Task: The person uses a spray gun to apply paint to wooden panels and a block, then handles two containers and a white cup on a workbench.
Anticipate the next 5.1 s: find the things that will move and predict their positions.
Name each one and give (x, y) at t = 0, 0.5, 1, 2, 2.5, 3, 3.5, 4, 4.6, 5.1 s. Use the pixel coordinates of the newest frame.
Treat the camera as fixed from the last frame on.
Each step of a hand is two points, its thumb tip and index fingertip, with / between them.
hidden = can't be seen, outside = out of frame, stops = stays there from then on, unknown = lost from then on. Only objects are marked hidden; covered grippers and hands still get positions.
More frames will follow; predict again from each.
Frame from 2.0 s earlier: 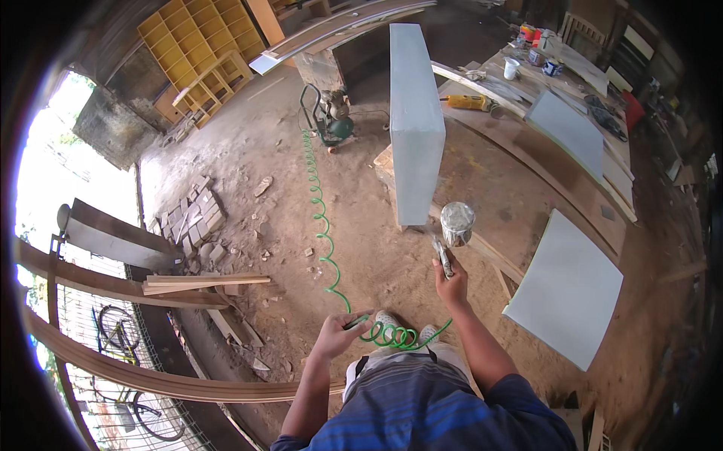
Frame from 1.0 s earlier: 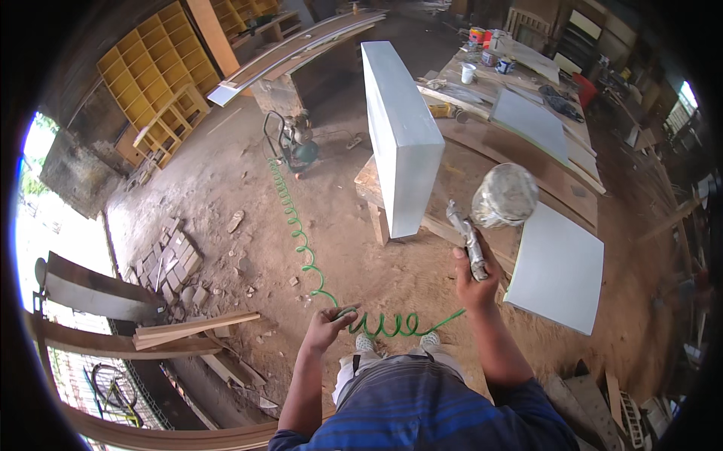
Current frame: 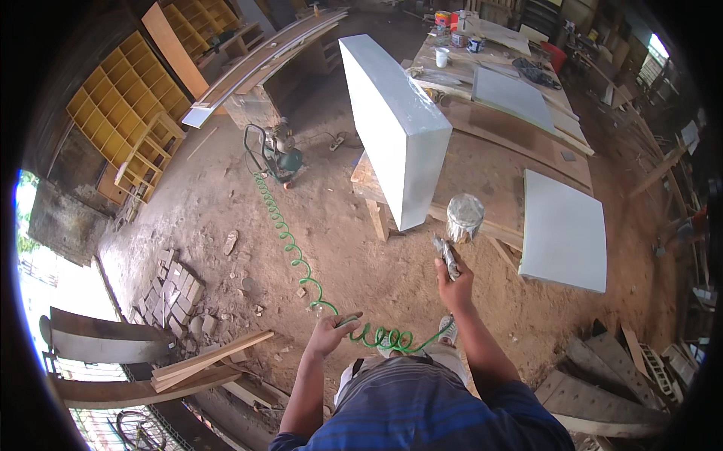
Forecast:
metal spray gun with paint cup: (460, 228) (500, 200) (467, 223) (464, 217) (473, 223) (437, 243) (438, 239) (476, 194) (412, 192) (308, 158)
green coiled air hose: (333, 310) (326, 308) (324, 313) (326, 310) (321, 310) (325, 317) (326, 313) (319, 301) (315, 257) (274, 158)
left hand: (358, 322)/(359, 317) (348, 320)/(351, 313) (349, 325)/(352, 318) (350, 323)/(352, 316) (345, 322)/(348, 314) (349, 329)/(350, 324) (349, 327)/(351, 321) (340, 312)/(345, 306) (330, 274)/(325, 273) (295, 217)/(292, 210)
right hand: (438, 262)/(445, 248) (458, 237)/(473, 214) (437, 255)/(448, 238) (436, 250)/(447, 231) (436, 253)/(449, 234) (417, 268)/(426, 256) (418, 268)/(427, 254) (439, 235)/(455, 213) (382, 236)/(394, 208) (295, 184)/(296, 167)

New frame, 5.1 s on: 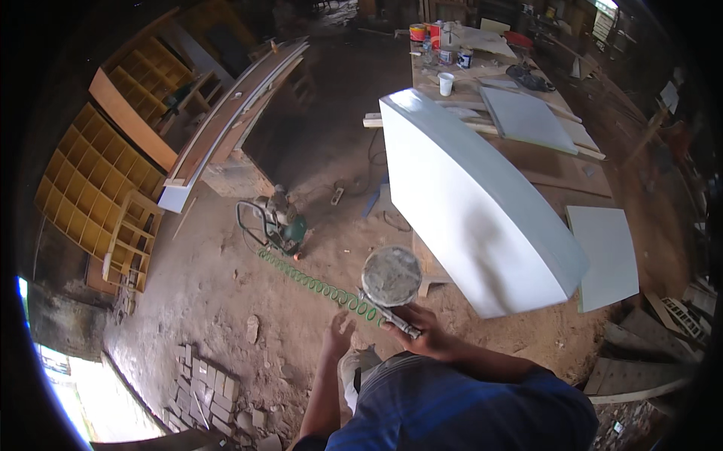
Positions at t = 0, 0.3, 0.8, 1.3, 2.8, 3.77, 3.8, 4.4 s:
metal spray gun with paint cup: (391, 290) (347, 248) (325, 191) (357, 137) (329, 116) (357, 159) (358, 161) (366, 190)
green coiled air hose: (342, 298) (295, 249) (267, 205) (317, 150) (354, 127) (359, 120) stops
left hand: (355, 323)/(343, 312) (341, 270)/(326, 226) (328, 199)/(326, 153) (333, 137)/(337, 124) (355, 117)/(354, 121) (361, 109)/(361, 114) stops
right hand: (385, 326)/(383, 307) (349, 284)/(349, 263) (315, 222)/(324, 205) (333, 151)/(340, 142) (346, 113)/(354, 124) (368, 146)/(365, 156) (368, 148)/(365, 158) (372, 171)/(367, 178)

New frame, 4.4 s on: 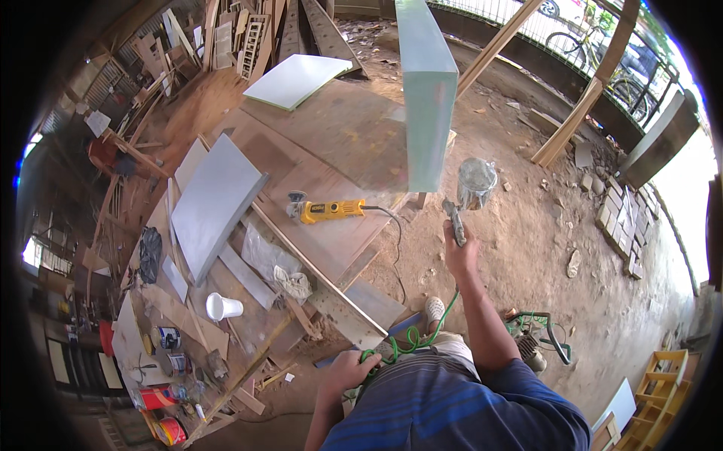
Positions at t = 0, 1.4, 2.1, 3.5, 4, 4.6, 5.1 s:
metal spray gun with paint cup: (470, 196) (494, 171) (533, 108) (461, 199) (467, 185) (517, 115) (508, 129)
green coiled air hose: (393, 347) (395, 339) (391, 329) (391, 343) (394, 341) (392, 335) (391, 334)
left hand: (379, 357)/(375, 364) (380, 350)/(376, 354) (378, 345)/(377, 346) (376, 351)/(368, 358) (377, 348)/(369, 353) (378, 348)/(378, 351) (376, 349)/(376, 351)
right hand: (447, 222)/(452, 233) (465, 203)/(466, 212) (491, 147)/(486, 159) (441, 225)/(447, 232) (445, 216)/(448, 222) (476, 158)/(476, 177) (468, 175)/(468, 172)

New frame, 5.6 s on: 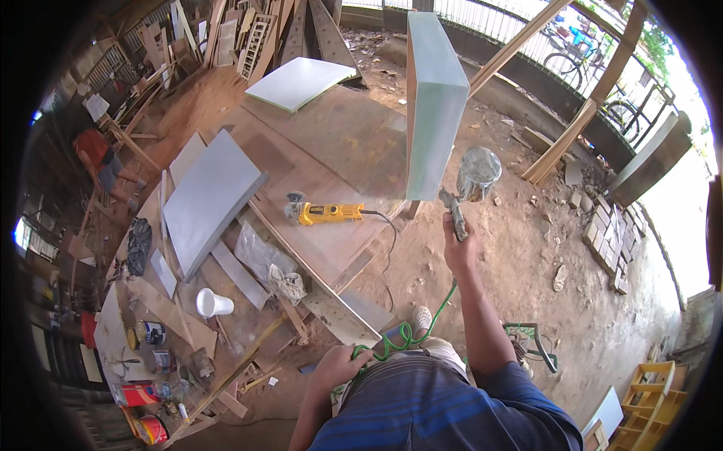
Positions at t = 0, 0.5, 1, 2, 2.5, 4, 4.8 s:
metal spray gun with paint cup: (471, 186) (454, 208) (460, 198) (504, 141) (464, 189) (517, 117) (457, 181)
right hand: (446, 216)/(448, 223) (434, 234)/(440, 241) (438, 227)/(441, 234) (467, 177)/(464, 183) (439, 216)/(442, 226) (477, 156)/(469, 165) (433, 214)/(437, 223)

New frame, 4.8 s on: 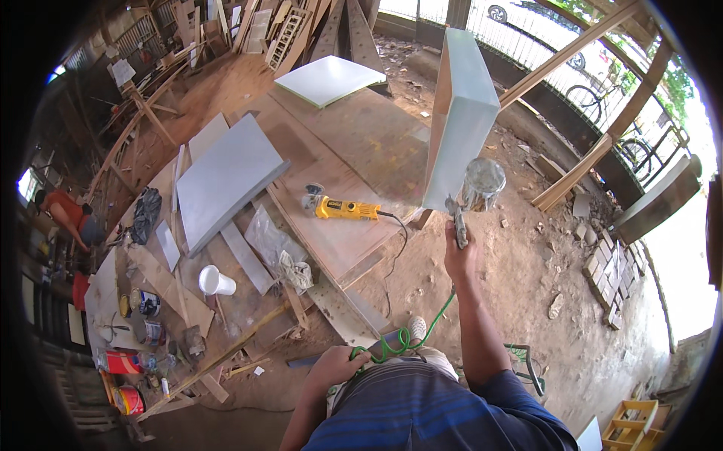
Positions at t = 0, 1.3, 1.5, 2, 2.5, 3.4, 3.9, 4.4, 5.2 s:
metal spray gun with paint cup: (474, 195) (454, 220) (457, 213) (488, 173) (531, 142) (474, 197) (520, 145) (510, 174) (537, 149)
green coiled air hose: (384, 347) (382, 350) (381, 349) (382, 342) (382, 333) (385, 348) (384, 339) stops
right hand: (448, 224)/(450, 233) (431, 243)/(434, 250) (433, 239)/(437, 247) (458, 204)/(458, 213) (489, 170)/(481, 179) (449, 225)/(451, 238) (484, 178)/(481, 191) (475, 202)/(473, 215) (500, 181)/(495, 200)

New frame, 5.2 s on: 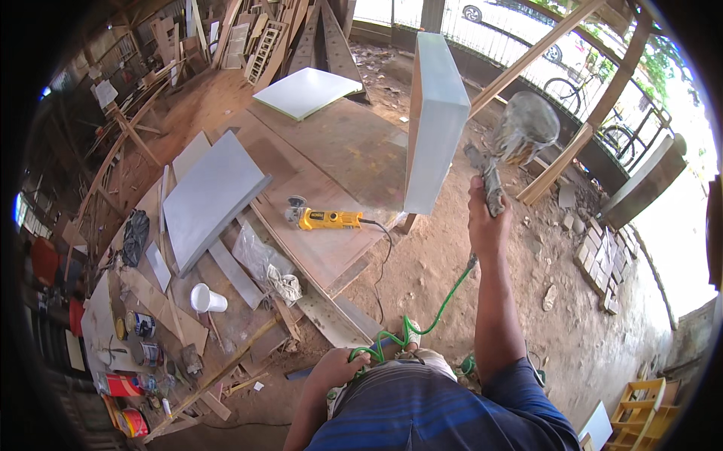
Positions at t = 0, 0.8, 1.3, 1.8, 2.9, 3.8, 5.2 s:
metal spray gun with paint cup: (511, 144) (483, 193) (459, 222) (447, 219) (446, 208) (357, 316) outside
green coiled air hose: (380, 344) (383, 349) (383, 354) (383, 351) (366, 355) (406, 351) outside
left hand: (367, 359)/(362, 361) (369, 359)/(363, 362) (368, 362)/(358, 368) (369, 358)/(357, 366) (351, 361)/(346, 367) (405, 360)/(404, 366) outside
right hand: (475, 179)/(472, 198) (456, 220)/(457, 228) (438, 243)/(439, 248) (428, 243)/(431, 249) (417, 255)/(409, 248) (402, 321)/(380, 323) outside

